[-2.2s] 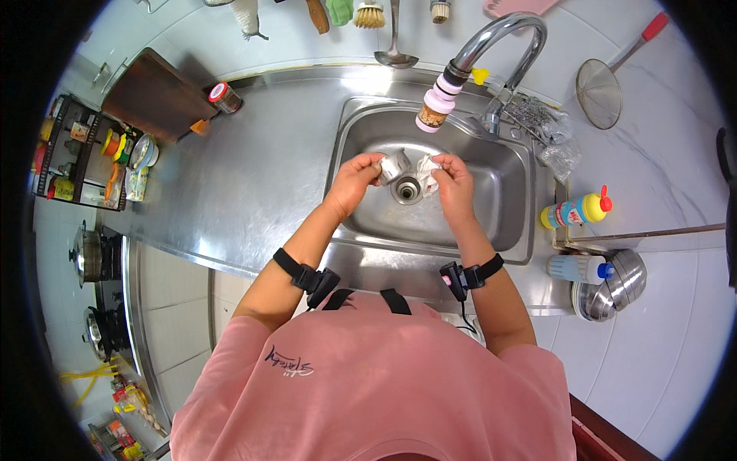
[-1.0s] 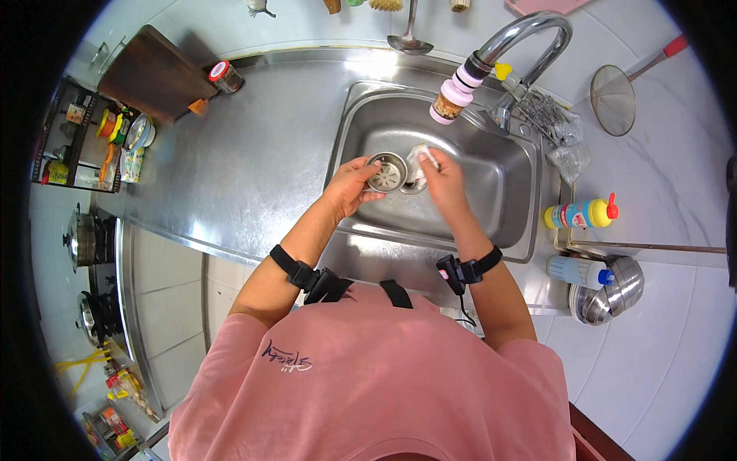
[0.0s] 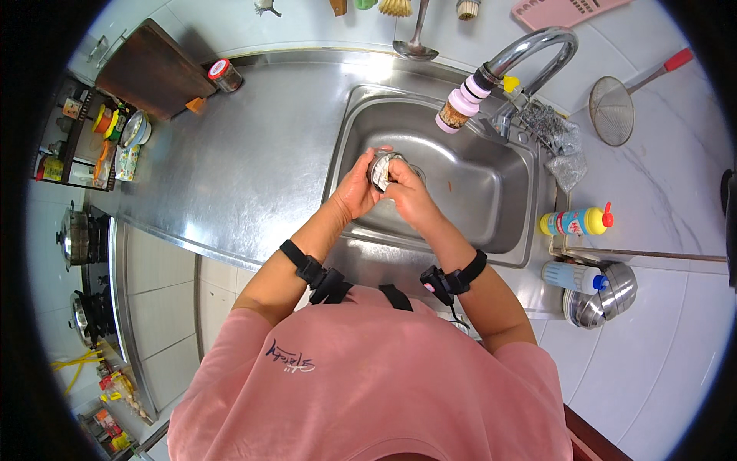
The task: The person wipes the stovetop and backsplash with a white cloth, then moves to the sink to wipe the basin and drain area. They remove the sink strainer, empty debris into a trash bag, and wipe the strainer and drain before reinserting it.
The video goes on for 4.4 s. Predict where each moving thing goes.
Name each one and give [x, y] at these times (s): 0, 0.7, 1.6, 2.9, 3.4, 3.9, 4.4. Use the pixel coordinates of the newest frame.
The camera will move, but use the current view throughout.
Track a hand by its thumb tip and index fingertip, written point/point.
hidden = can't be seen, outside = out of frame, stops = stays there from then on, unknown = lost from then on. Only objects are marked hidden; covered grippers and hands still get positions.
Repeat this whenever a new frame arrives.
metal sink strainer: [386, 171] [379, 173] [392, 181] [395, 180] [402, 192] stops
crumpled white cloth: [382, 172] [379, 173] [391, 181] [393, 179] [399, 192] stops
left hand: [368, 147]/[393, 150] [356, 148]/[388, 160] [378, 152]/[397, 160] [384, 159]/[412, 169] [392, 172]/[414, 179] [390, 170]/[411, 184] [387, 164]/[409, 176]
right hand: [382, 186]/[373, 174] [393, 203]/[395, 181] [372, 205]/[395, 171] [369, 214]/[395, 180] [406, 222]/[403, 183] [417, 224]/[408, 185] [407, 222]/[411, 191]

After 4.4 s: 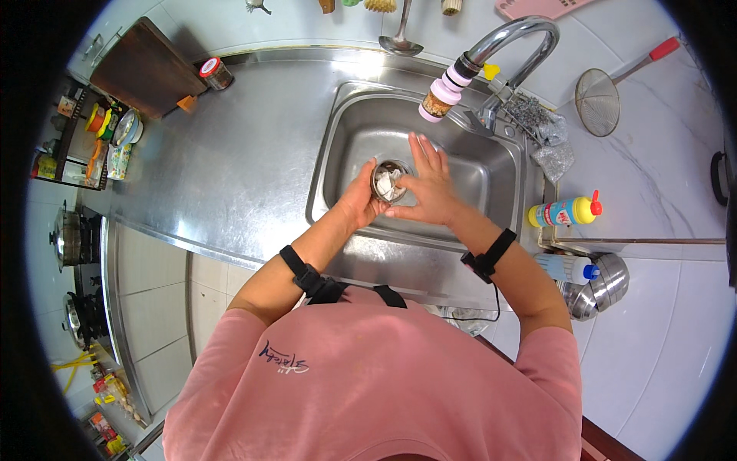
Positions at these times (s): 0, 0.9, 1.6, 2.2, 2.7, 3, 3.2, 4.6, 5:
metal sink strainer: [390, 181] [385, 169] [375, 176] [378, 176] [383, 184] [366, 167] [371, 169] [389, 196] [391, 182]
crumpled white cloth: [388, 182] [392, 163] [371, 175] [384, 176] [386, 179] [372, 168] [371, 168] [391, 205] [421, 183]
left hand: [373, 157]/[396, 169] [366, 147]/[388, 152] [364, 157]/[389, 164] [363, 155]/[388, 164] [369, 157]/[392, 170] [349, 147]/[374, 157] [352, 149]/[377, 158] [380, 171]/[397, 181] [376, 158]/[399, 165]
right hand: [393, 214]/[397, 183] [379, 191]/[369, 174] [373, 207]/[363, 189] [401, 182]/[398, 176] [390, 163]/[398, 168] [390, 176]/[392, 171] [383, 177]/[385, 170] [396, 204]/[393, 200] [436, 178]/[430, 178]

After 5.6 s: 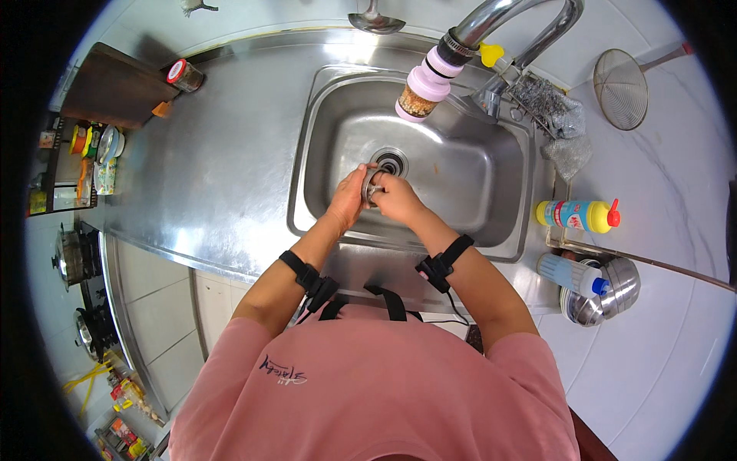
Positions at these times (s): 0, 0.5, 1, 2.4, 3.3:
metal sink strainer: [372, 187] [379, 190] [392, 165] stops
crumpled white cloth: [375, 190] [387, 195] [394, 171] [439, 169] [438, 223]
left hand: [361, 162]/[377, 167] [363, 174]/[382, 184] [354, 172]/[357, 183] [330, 204]/[335, 203] [325, 220]/[331, 214]
right hand: [375, 193]/[373, 185] [382, 207]/[381, 200] [391, 179]/[393, 173] [437, 170]/[443, 164] [437, 224]/[439, 216]

